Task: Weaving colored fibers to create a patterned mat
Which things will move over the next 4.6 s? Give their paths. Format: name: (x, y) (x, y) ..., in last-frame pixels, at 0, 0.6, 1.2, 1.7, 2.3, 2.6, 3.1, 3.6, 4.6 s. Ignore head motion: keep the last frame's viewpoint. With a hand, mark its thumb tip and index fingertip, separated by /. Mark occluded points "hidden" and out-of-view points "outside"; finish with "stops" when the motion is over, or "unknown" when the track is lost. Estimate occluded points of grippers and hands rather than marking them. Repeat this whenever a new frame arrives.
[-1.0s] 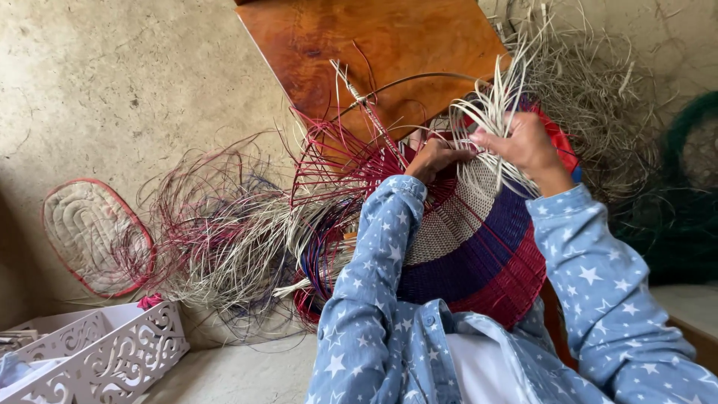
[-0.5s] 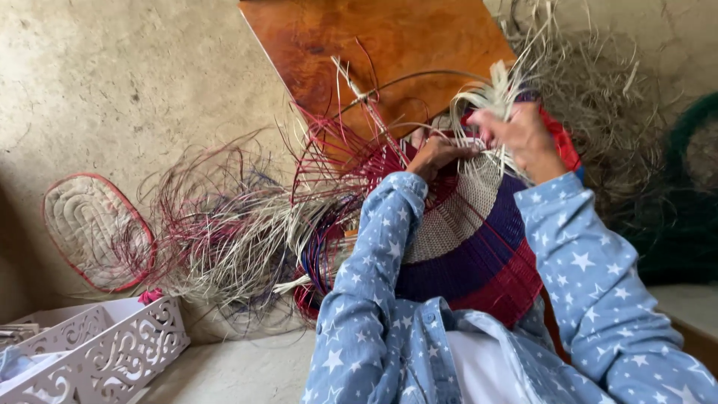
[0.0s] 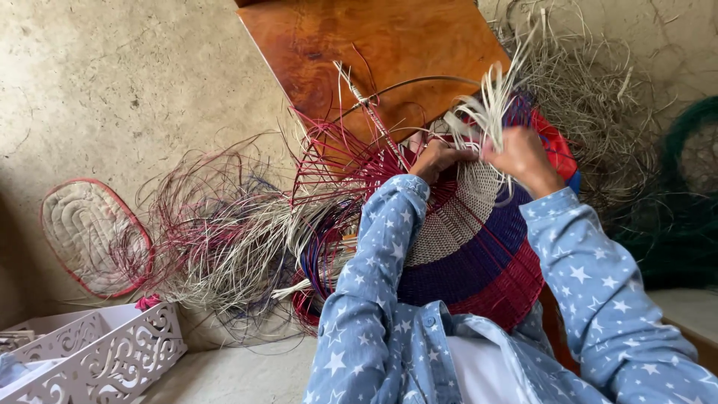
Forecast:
bunch of cream fiber strands: (492, 121) (484, 119) (480, 142) (491, 128) (501, 121) (504, 120) (513, 118) (505, 117) (484, 131)
left hand: (482, 160)/(473, 158) (471, 158)/(467, 158) (472, 155)/(466, 159) (469, 140)/(440, 141) (479, 153)/(471, 138) (486, 151)/(466, 146) (481, 149)/(449, 140) (485, 151)/(466, 148) (485, 153)/(462, 139)
right hand: (479, 155)/(484, 157) (464, 128)/(475, 149) (461, 169)/(483, 175) (483, 155)/(491, 158) (489, 131)/(494, 156) (490, 125)/(495, 154) (495, 136)/(495, 139) (483, 136)/(487, 144) (480, 161)/(498, 159)

